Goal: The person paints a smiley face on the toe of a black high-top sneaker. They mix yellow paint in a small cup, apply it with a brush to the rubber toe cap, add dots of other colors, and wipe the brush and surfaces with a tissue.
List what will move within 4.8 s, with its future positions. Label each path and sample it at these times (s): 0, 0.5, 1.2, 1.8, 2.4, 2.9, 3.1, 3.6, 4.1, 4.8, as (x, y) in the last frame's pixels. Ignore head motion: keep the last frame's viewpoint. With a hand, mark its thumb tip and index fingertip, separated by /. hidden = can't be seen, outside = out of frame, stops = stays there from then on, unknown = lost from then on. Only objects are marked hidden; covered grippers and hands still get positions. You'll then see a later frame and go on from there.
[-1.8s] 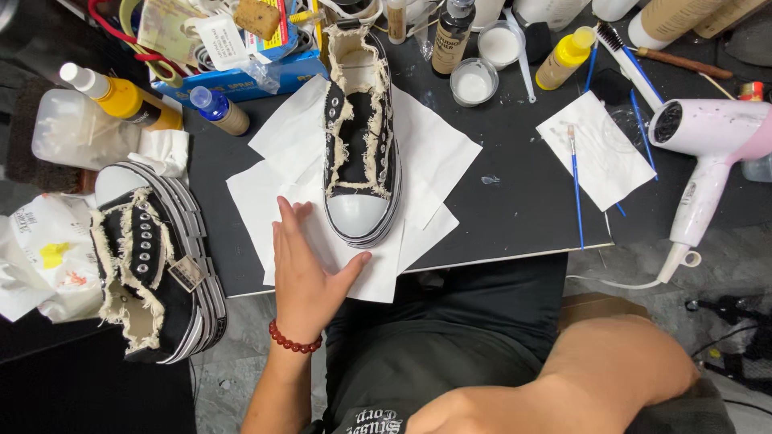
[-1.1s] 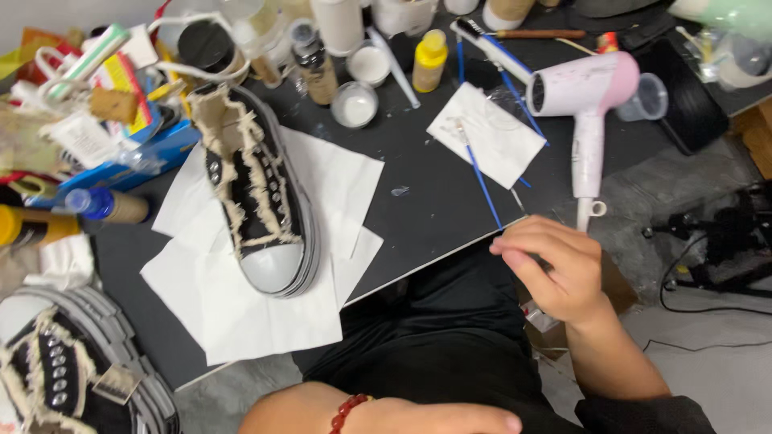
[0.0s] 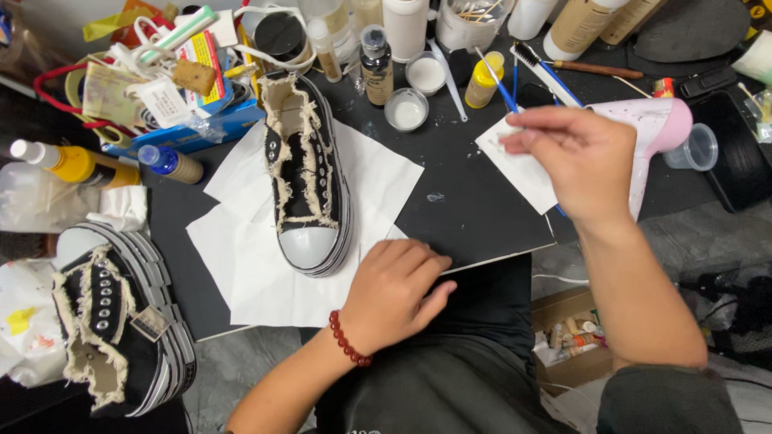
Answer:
blue paintbrush with flat orange bristles: (511, 105) (444, 23) (430, 22) (430, 25) (435, 18) (425, 21) (482, 1) hidden hidden (439, 28)
small folded paint-stained tissue: (521, 165) (521, 165) (521, 165) (521, 165) (521, 165) (521, 165) (621, 131) (445, 125) (506, 134) (463, 178)
left hand: (450, 289)/(446, 267) (492, 262)/(478, 208) (501, 269)/(483, 207) (500, 270)/(483, 209) (504, 269)/(484, 204) (530, 252)/(522, 188) (638, 236)/(629, 172) (453, 174)/(450, 172) (517, 188)/(513, 191) (445, 232)/(447, 217)
right hand: (528, 133)/(519, 117) (439, 20)/(433, 17) (422, 23)/(419, 30) (424, 21)/(421, 26) (429, 8)/(427, 16) (413, 19)/(414, 23) (474, 14)/(477, 16) (310, 14)/(330, 33) unknown

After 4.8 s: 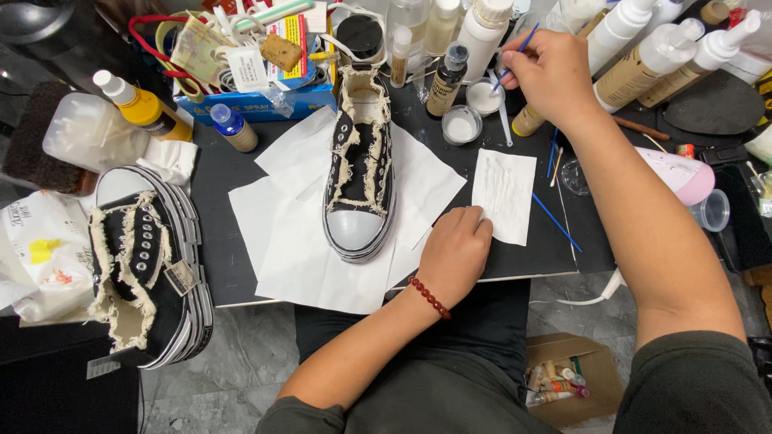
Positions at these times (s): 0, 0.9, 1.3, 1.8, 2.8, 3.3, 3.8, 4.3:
blue paintbrush with flat orange bristles: (514, 59) (523, 56) (534, 51) (520, 57) (509, 57) (500, 66) (514, 54) (518, 60)
right hand: (508, 54)/(505, 55) (517, 50)/(514, 46) (532, 39)/(528, 38) (517, 50)/(512, 47) (504, 50)/(502, 51) (492, 59)/(489, 58) (512, 42)/(508, 39) (514, 52)/(508, 50)

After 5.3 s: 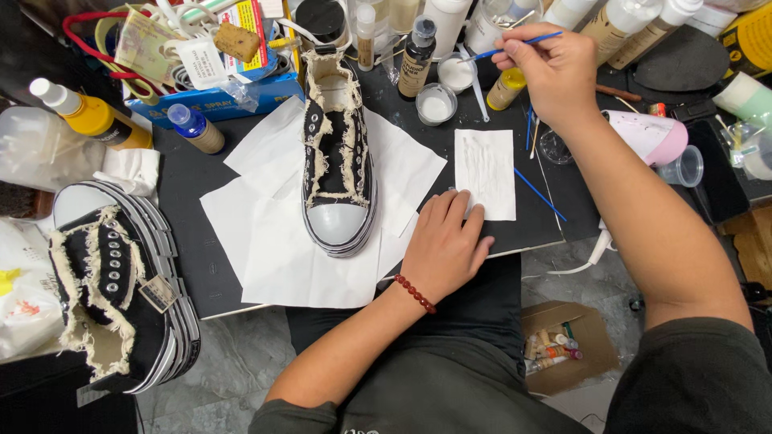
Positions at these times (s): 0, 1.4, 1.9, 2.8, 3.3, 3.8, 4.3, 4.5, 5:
blue paintbrush with flat orange bristles: (509, 47) (542, 194) (551, 222) (535, 157) (563, 147) (551, 188) (552, 210) (576, 207) (526, 214)
left hand: (486, 240)/(480, 205) (487, 262)/(485, 197) (487, 261)/(483, 194) (489, 262)/(477, 190) stops
right hand: (508, 44)/(501, 39) (542, 190)/(538, 185) (547, 216)/(540, 211) (535, 140)/(527, 142) (561, 134)/(554, 131) (552, 182)/(544, 175) (550, 206)/(545, 201) (571, 199)/(565, 192) (522, 225)/(515, 211)

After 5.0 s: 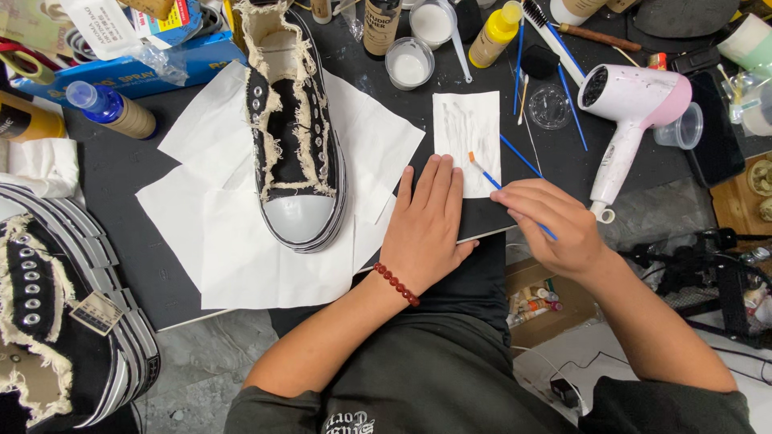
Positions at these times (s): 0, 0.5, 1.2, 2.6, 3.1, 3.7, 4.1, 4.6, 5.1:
blue paintbrush with flat orange bristles: (513, 197) (520, 214) (539, 206) (533, 171) (532, 186) (539, 198) (529, 193) (535, 216) (516, 117)
right hand: (508, 208)/(500, 193) (520, 223)/(509, 211) (541, 213)/(530, 199) (532, 168)/(525, 160) (530, 182)/(522, 174) (538, 191)/(529, 185) (529, 193)/(519, 183) (537, 218)/(526, 207) (514, 100)/(503, 105)

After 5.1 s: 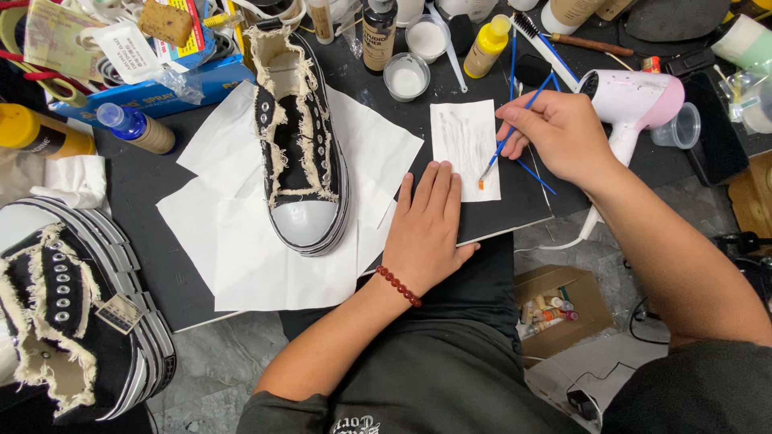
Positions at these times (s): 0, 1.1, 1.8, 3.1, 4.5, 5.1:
blue paintbrush with flat orange bristles: (514, 128) (517, 126) (614, 142) (528, 221) (469, 224) (462, 240)
left hand: (473, 250)/(452, 175) (475, 250)/(454, 176) (481, 253)/(453, 180) (440, 226)/(437, 198) (416, 217)/(397, 197) (416, 209)/(397, 190)
right hand: (511, 111)/(501, 117) (517, 121)/(511, 115) (639, 123)/(624, 117) (555, 221)/(539, 210) (471, 235)/(472, 226) (469, 245)/(471, 232)

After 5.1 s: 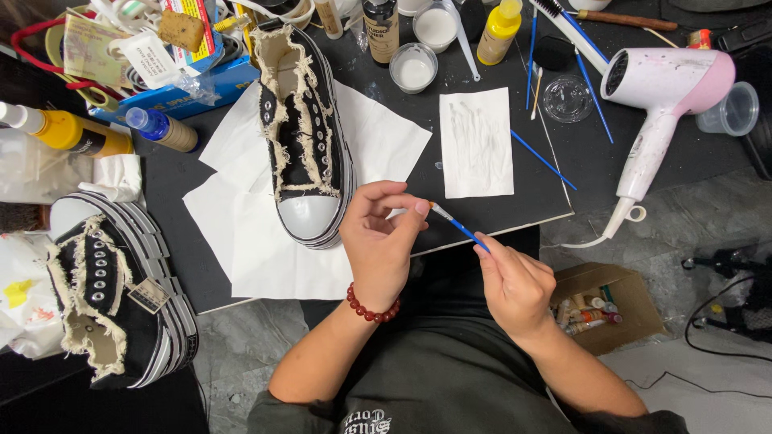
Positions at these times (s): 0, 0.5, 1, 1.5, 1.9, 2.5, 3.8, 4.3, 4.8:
blue paintbrush with flat orange bristles: (473, 239) (523, 251) (376, 314) (361, 304) (454, 226) (541, 156) outside outside (631, 208)
small folded paint-stained tissue: (476, 142) (476, 142) (476, 142) (476, 142) (476, 142) (476, 142) (490, 135) (508, 133) (508, 133)
empty clear plastic cup: (730, 110) (730, 110) (730, 110) (730, 110) (730, 110) (730, 110) (729, 138) (770, 135) (613, 209)
left hand: (423, 207)/(404, 187) (411, 210)/(409, 206) (340, 324)/(323, 298) (319, 305)/(283, 274) (374, 289)/(366, 271) (475, 273)/(457, 265) (515, 202)/(526, 183) (569, 212)/(580, 176) (586, 218)/(596, 178)
right hand: (480, 244)/(482, 231) (515, 262)/(510, 245) (377, 312)/(374, 304) (366, 308)/(363, 303) (451, 236)/(453, 230) (541, 178)/(543, 165) (705, 150)/(759, 140) (729, 156)/outside (597, 237)/(644, 220)

